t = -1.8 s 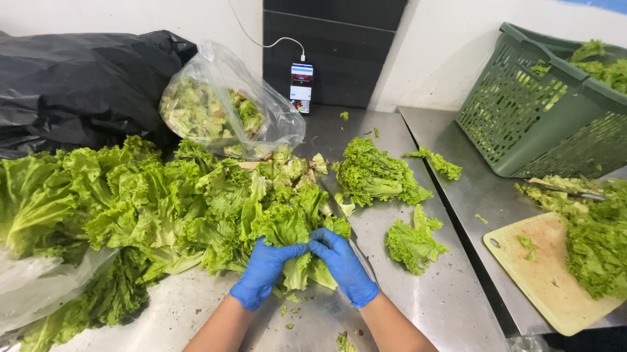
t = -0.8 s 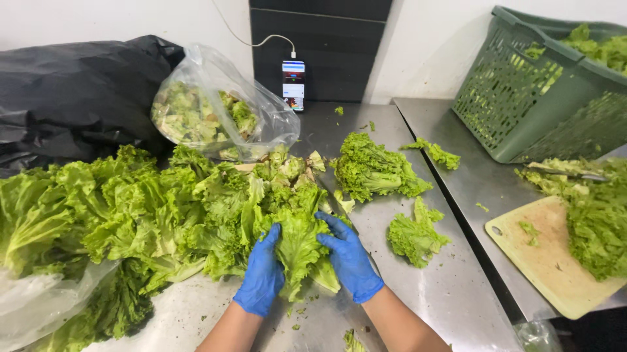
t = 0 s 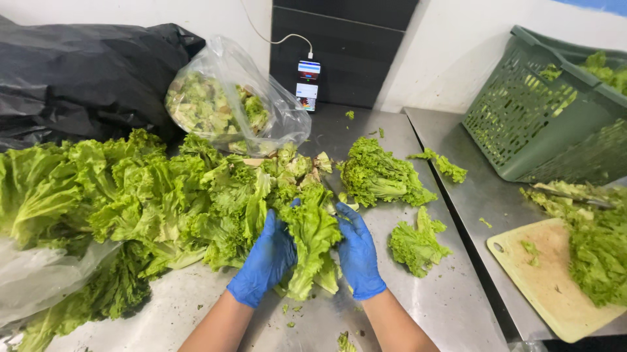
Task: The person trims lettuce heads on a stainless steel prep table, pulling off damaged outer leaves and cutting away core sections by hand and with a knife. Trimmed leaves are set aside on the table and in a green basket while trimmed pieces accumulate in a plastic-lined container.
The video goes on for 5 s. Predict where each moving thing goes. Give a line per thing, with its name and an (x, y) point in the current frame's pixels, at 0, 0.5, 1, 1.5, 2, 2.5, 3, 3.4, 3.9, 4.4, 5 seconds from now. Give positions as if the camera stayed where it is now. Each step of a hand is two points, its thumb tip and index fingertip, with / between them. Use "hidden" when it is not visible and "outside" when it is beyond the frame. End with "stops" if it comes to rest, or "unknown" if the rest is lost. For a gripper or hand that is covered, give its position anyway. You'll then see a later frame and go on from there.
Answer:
bunch of green lettuce leaves: (309, 233) (264, 219) (274, 219) (286, 226) (272, 218) (268, 219) (283, 220) (298, 230) (297, 231) (291, 233) (289, 230)
loose lettuce leaf: hidden (308, 251) (326, 217) (322, 218) (342, 218) (345, 209) hidden hidden hidden hidden hidden
left hand: (279, 215)/(306, 208) (272, 227)/(266, 214) (296, 227)/(295, 218) (302, 242)/(301, 224) (291, 227)/(290, 216) (275, 229)/(281, 225) (295, 227)/(297, 220) (299, 247)/(303, 238) (296, 238)/(303, 232) (298, 238)/(303, 234) (303, 242)/(302, 227)
right hand: (340, 225)/(337, 206) (306, 277)/(322, 249) (320, 246)/(334, 218) (309, 247)/(316, 217) (325, 234)/(332, 215) (325, 231)/(334, 213) (311, 252)/(327, 228) (315, 241)/(324, 219) (320, 241)/(322, 228) (314, 244)/(317, 240) (316, 242)/(321, 232)

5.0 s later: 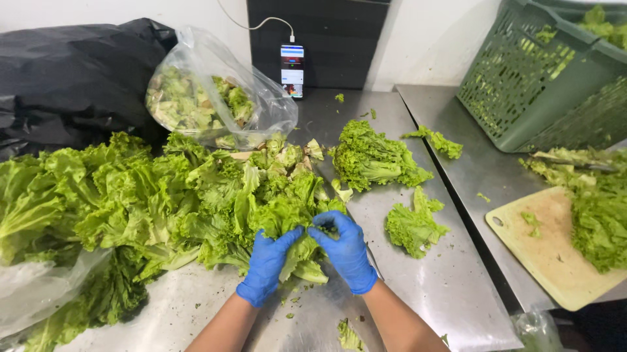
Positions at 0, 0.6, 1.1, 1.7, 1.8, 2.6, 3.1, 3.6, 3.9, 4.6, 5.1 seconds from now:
left hand: (299, 231)/(298, 217) (304, 233)/(301, 217) (305, 237)/(300, 219) (304, 235)/(298, 216) (302, 234)/(296, 215) (308, 240)/(303, 220) (303, 233)/(298, 217) (304, 238)/(298, 220) (301, 231)/(283, 202) (309, 238)/(294, 203) (310, 240)/(286, 193)
right hand: (312, 231)/(317, 221) (314, 231)/(312, 221) (312, 233)/(311, 227) (331, 214)/(326, 206) (334, 218)/(326, 206) (322, 225)/(316, 225) (314, 234)/(314, 225) (320, 232)/(315, 229) (325, 226)/(322, 218) (316, 235)/(318, 230) (329, 220)/(325, 220)

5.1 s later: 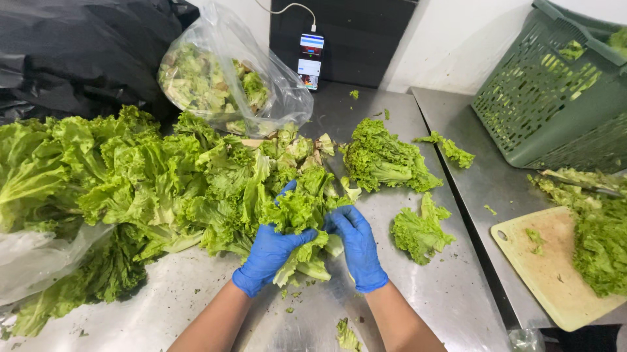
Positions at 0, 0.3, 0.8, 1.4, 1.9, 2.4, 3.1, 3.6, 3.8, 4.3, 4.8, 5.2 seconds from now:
bunch of green lettuce leaves: (294, 217) (297, 218) (288, 216) (280, 213) (294, 213) (285, 215) (283, 214) (291, 213) (291, 214) (278, 212) (287, 213) (279, 213)
left hand: (316, 235)/(296, 185) (316, 237)/(296, 186) (312, 231)/(291, 188) (307, 219)/(290, 192) (312, 228)/(308, 207) (303, 231)/(299, 210) (308, 226)/(298, 202) (308, 230)/(301, 206) (306, 232)/(302, 209) (297, 224)/(295, 206) (307, 232)/(300, 210) (303, 228)/(299, 214)
right hand: (334, 216)/(330, 217) (320, 229)/(320, 223) (331, 220)/(323, 210) (312, 234)/(321, 225) (321, 228)/(321, 219) (311, 234)/(316, 222) (334, 226)/(325, 219) (317, 232)/(318, 225) (316, 230)/(317, 223) (323, 222)/(315, 215) (318, 230)/(319, 223) (332, 209)/(328, 216)

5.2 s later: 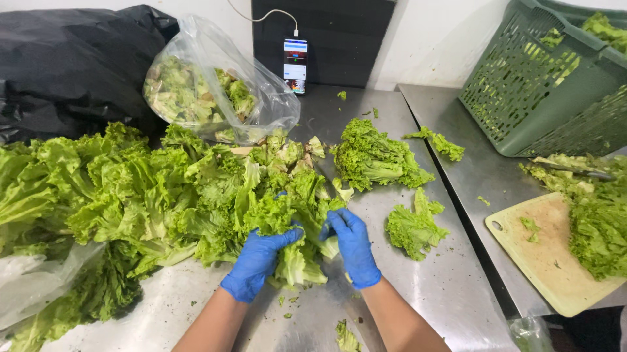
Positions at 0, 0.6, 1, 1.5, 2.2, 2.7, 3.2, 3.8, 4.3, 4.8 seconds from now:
bunch of green lettuce leaves: (272, 219) (227, 214) (235, 211) (268, 213) (265, 219) (257, 218) (283, 223) (274, 219) (282, 222) (294, 226)
loose lettuce leaf: hidden (299, 222) (307, 222) (317, 210) (310, 224) (304, 227) hidden hidden hidden hidden
left hand: (297, 232)/(293, 218) (231, 198)/(245, 204) (263, 209)/(264, 208) (293, 220)/(292, 209) (294, 232)/(287, 213) (283, 226)/(278, 207) (306, 238)/(306, 224) (299, 229)/(290, 211) (299, 231)/(282, 194) (301, 232)/(293, 203)
right hand: (326, 211)/(323, 218) (293, 281)/(302, 246) (312, 237)/(321, 222) (326, 225)/(330, 223) (315, 224)/(316, 204) (314, 236)/(328, 199) (318, 234)/(322, 227) (311, 230)/(309, 214) (311, 234)/(310, 223) (317, 234)/(312, 220)

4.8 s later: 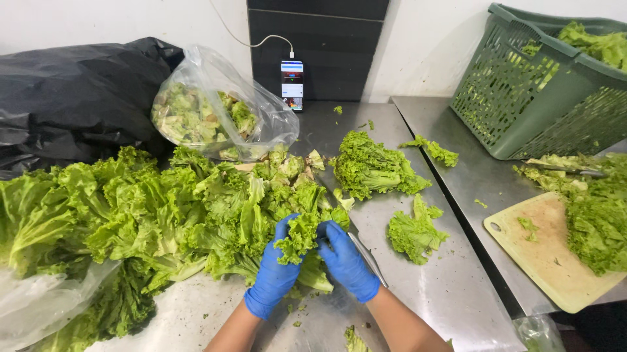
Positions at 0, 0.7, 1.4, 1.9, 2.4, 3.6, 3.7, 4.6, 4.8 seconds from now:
bunch of green lettuce leaves: (298, 238) (290, 232) (286, 236) (286, 233) (287, 234) (295, 240) stops
left hand: (305, 244)/(296, 215) (306, 241)/(288, 208) (303, 250)/(287, 214) (303, 243)/(290, 216) (305, 244)/(292, 213) (313, 254)/(288, 201) stops
right hand: (320, 244)/(315, 232) (338, 225)/(337, 204) (315, 233)/(316, 227) (328, 234)/(319, 214) (316, 241)/(314, 223) (315, 249)/(315, 241) (312, 252)/(309, 244) (319, 236)/(315, 230) (339, 223)/(338, 204)

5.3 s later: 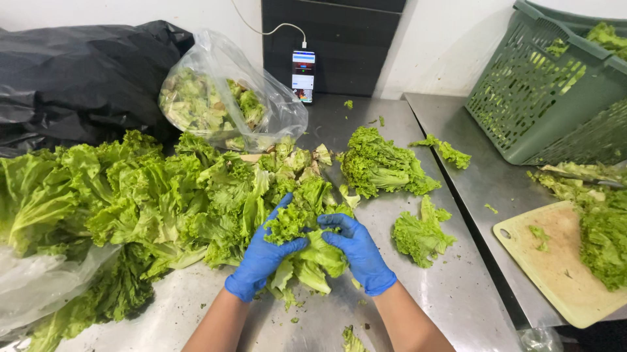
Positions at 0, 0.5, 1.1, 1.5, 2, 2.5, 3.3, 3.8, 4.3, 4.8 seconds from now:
bunch of green lettuce leaves: (294, 229) (294, 233) (302, 234) (300, 237) (310, 236) (298, 220) (296, 221) (239, 207) (267, 210) (289, 218)
loose lettuce leaf: hidden hidden hidden hidden hidden hidden hidden (301, 259) (326, 210) (315, 209)
left hand: (307, 245)/(291, 195) (311, 247)/(296, 196) (316, 253)/(297, 196) (314, 253)/(296, 197) (318, 253)/(306, 205) (305, 234)/(283, 197) (297, 233)/(301, 223) (244, 211)/(251, 205) (285, 224)/(283, 215) (310, 240)/(306, 220)
right hand: (325, 238)/(321, 221) (316, 243)/(316, 227) (325, 232)/(326, 216) (319, 244)/(318, 240) (350, 218)/(342, 214) (328, 225)/(325, 214) (339, 220)/(326, 210) (308, 287)/(314, 258) (331, 226)/(330, 204) (323, 228)/(319, 221)

